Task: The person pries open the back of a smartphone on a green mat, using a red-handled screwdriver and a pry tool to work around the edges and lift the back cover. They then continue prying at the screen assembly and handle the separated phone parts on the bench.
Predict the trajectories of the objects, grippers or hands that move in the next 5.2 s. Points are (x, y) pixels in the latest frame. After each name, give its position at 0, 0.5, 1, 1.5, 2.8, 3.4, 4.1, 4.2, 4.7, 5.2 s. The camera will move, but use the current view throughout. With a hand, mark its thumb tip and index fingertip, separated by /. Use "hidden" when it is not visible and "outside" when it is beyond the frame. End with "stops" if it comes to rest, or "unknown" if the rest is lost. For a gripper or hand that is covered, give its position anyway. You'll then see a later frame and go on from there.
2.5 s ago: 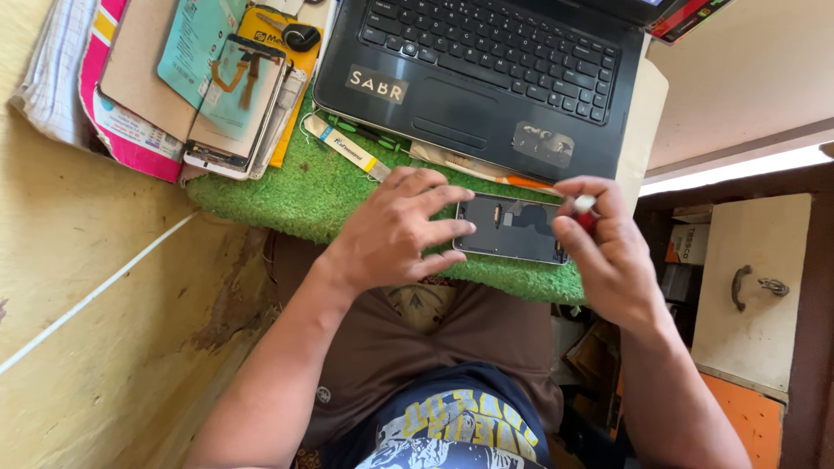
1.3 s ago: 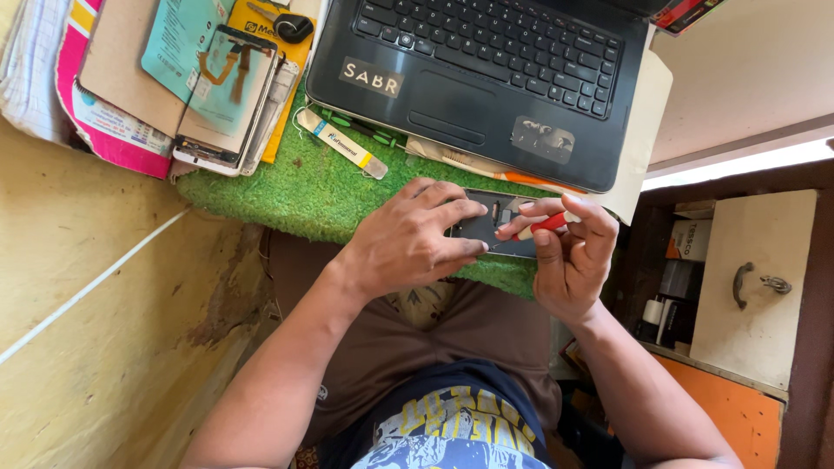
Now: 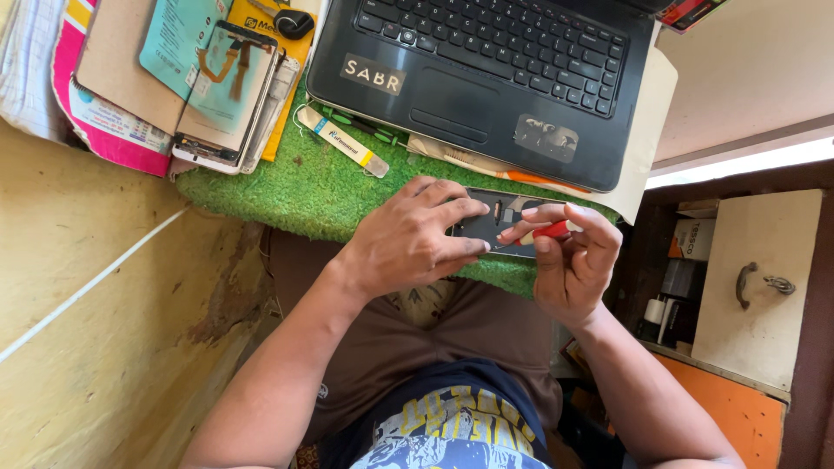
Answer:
red and white screwdriver: (545, 233) (544, 231) (531, 249) (519, 255) (519, 246) (515, 244) (558, 216) (540, 237) (506, 251) (600, 218)
left hand: (474, 264)/(483, 249) (474, 264)/(483, 249) (474, 263)/(482, 247) (471, 261)/(482, 247) (474, 260)/(482, 247) (475, 259)/(483, 247) (474, 261)/(479, 248) (476, 259)/(480, 247) (470, 262)/(469, 240) (470, 258)/(467, 240)
right hand: (542, 239)/(570, 210) (543, 237)/(571, 207) (518, 254)/(542, 235) (507, 259)/(518, 245) (507, 256)/(520, 239) (519, 244)/(525, 232) (541, 221)/(547, 187) (520, 236)/(517, 217) (513, 257)/(499, 244) (571, 207)/(579, 203)

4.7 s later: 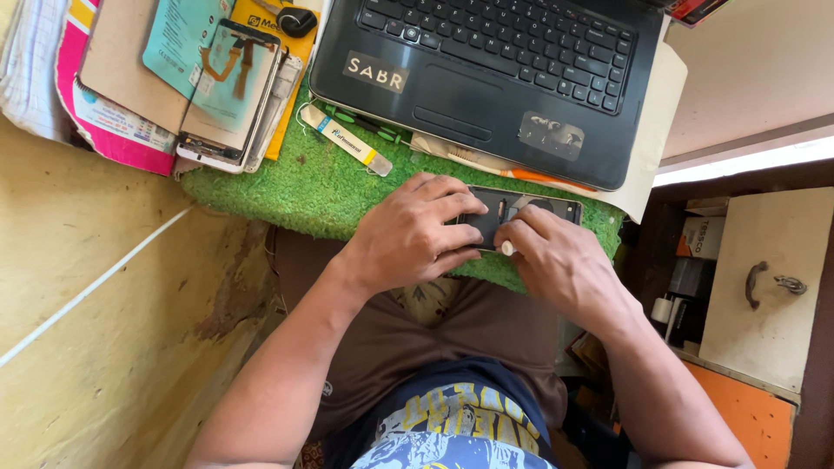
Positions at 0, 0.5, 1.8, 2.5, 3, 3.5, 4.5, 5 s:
opened smartphone with pink back: (511, 219) (513, 224) (511, 225) (519, 244) stops
red and white screwdriver: (511, 249) (606, 216) (615, 219) (568, 221) (557, 222) (607, 179) (569, 191) (569, 191)
left hand: (475, 260)/(473, 238) (474, 256)/(472, 238) (474, 266)/(473, 169) (482, 274)/(486, 182) (484, 274)/(501, 220) stops
right hand: (518, 255)/(503, 242) (577, 205)/(586, 201) (569, 208)/(587, 196) (528, 212)/(541, 186) (525, 217)/(523, 187) (589, 188)/(612, 127) (572, 185)/(598, 169) (569, 185)/(597, 169)

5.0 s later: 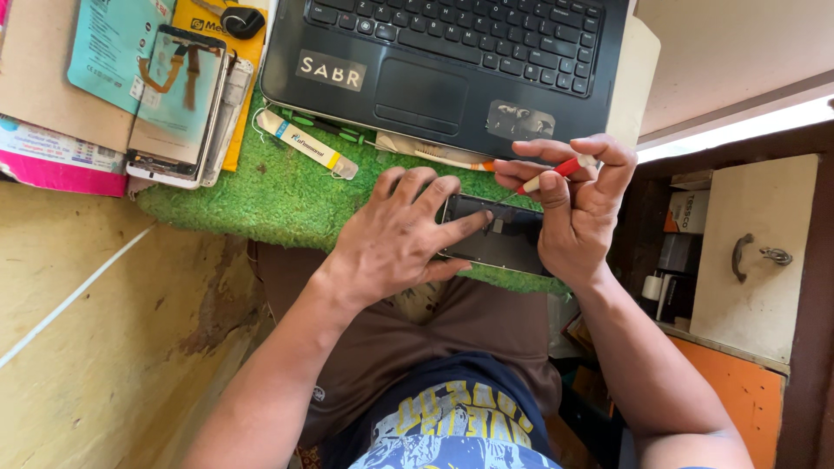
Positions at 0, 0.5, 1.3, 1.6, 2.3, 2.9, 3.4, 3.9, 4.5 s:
opened smartphone with pink back: (499, 236) (498, 237) (496, 237) (496, 238) (496, 238) (506, 232) (509, 210) (509, 202) (496, 205)
red and white screwdriver: (547, 177) (550, 177) (548, 183) (542, 189) (543, 188) (558, 240) (598, 187) (610, 174) (536, 269)
left hand: (468, 265)/(486, 216) (467, 268)/(484, 210) (466, 271)/(481, 221) (465, 272)/(473, 221) (465, 270)/(471, 220) (467, 271)/(455, 211) (453, 194)/(437, 137) (451, 196)/(439, 137) (431, 218)/(447, 206)
right hand: (547, 171)/(574, 152) (551, 171)/(577, 153) (550, 180)/(574, 159) (539, 188)/(562, 163) (546, 182)/(571, 156) (541, 272)/(546, 233) (548, 182)/(552, 175) (558, 175)/(561, 161) (533, 270)/(509, 250)

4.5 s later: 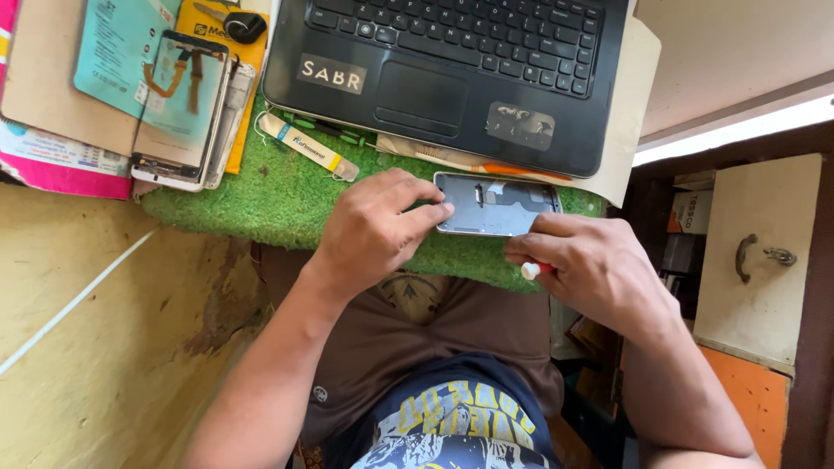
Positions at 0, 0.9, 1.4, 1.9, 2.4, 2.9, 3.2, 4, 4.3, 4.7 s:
opened smartphone with pink back: (498, 206) (499, 198) (500, 197) (491, 209) (489, 227) (491, 241) (471, 229) stops
red and white screwdriver: (538, 270) (494, 261) (491, 260) (644, 206) (644, 196) (624, 201) (586, 232) (612, 206) (633, 197) (579, 207)
left hand: (432, 220)/(448, 208) (429, 210)/(444, 195) (428, 206)/(443, 193) (433, 213)/(442, 188) (452, 261)/(453, 177) (449, 275)/(458, 194) (431, 261)/(436, 187) (439, 263)/(442, 189) (445, 269)/(453, 180) (445, 268)/(450, 179)
right hand: (535, 271)/(511, 251) (499, 252)/(499, 238) (499, 250)/(502, 247) (594, 188)/(605, 185) (595, 183)/(602, 182) (577, 196)/(583, 188) (556, 231)/(550, 217) (571, 204)/(569, 166) (630, 201)/(653, 159) (579, 205)/(604, 185)

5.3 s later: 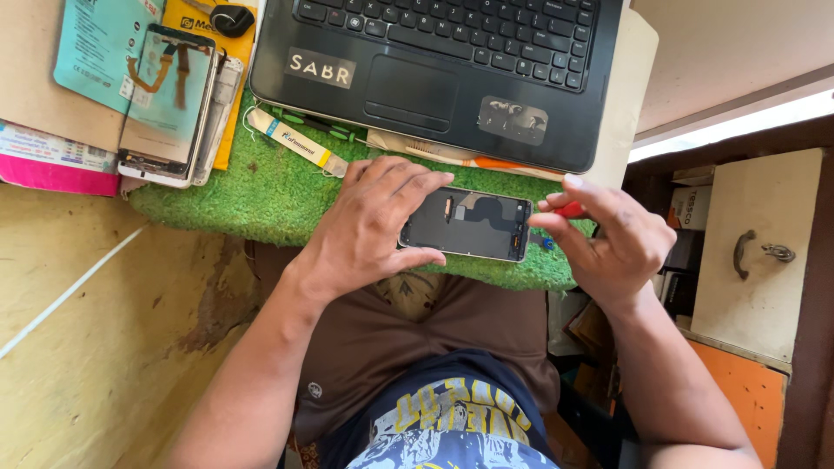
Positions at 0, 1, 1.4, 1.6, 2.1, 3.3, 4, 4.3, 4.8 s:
red and white screwdriver: (566, 211) (555, 206) (552, 208) (589, 139) (499, 108) (475, 190) (482, 213) (527, 183) (542, 198)
left hand: (442, 265)/(447, 175) (441, 263)/(444, 175) (442, 263)/(446, 174) (429, 261)/(439, 168) (430, 258)/(438, 168) (437, 257)/(443, 192) (439, 258)/(447, 192) (439, 258)/(449, 206) (440, 257)/(453, 219)
right hand: (539, 213)/(567, 177) (546, 214)/(555, 183) (541, 206)/(559, 173) (564, 145)/(565, 115) (487, 114)/(492, 107) (480, 199)/(466, 187) (478, 221)/(464, 211) (510, 203)/(497, 155) (556, 189)/(573, 158)

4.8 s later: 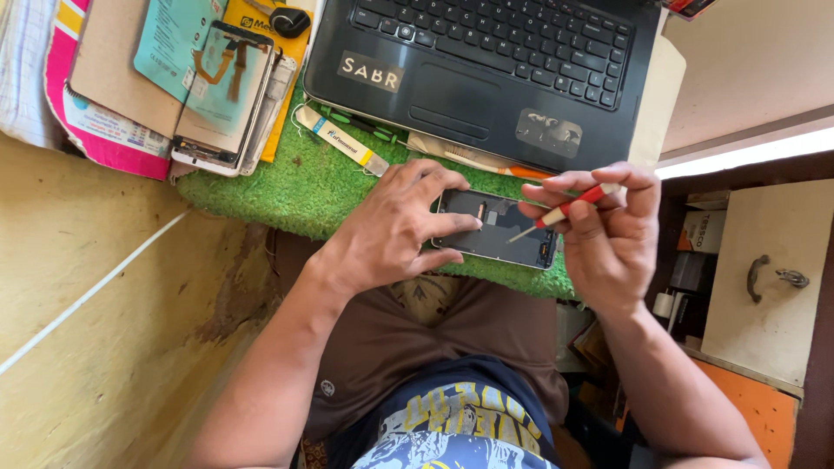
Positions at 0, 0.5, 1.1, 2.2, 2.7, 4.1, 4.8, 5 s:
red and white screwdriver: (566, 211) (540, 215) (534, 213) (518, 215) (521, 213) (527, 207) (516, 217) (506, 218)
left hand: (461, 263)/(475, 227) (459, 265)/(476, 229) (459, 265)/(471, 224) (458, 266)/(470, 230) (460, 266)/(470, 230) (459, 265)/(470, 235) (462, 265)/(471, 222) (463, 263)/(468, 202)
right hand: (580, 203)/(598, 174) (549, 215)/(570, 201) (546, 212)/(567, 199) (521, 217)/(532, 201) (526, 214)/(540, 196) (530, 207)/(546, 185) (503, 214)/(518, 185) (514, 218)/(508, 190)

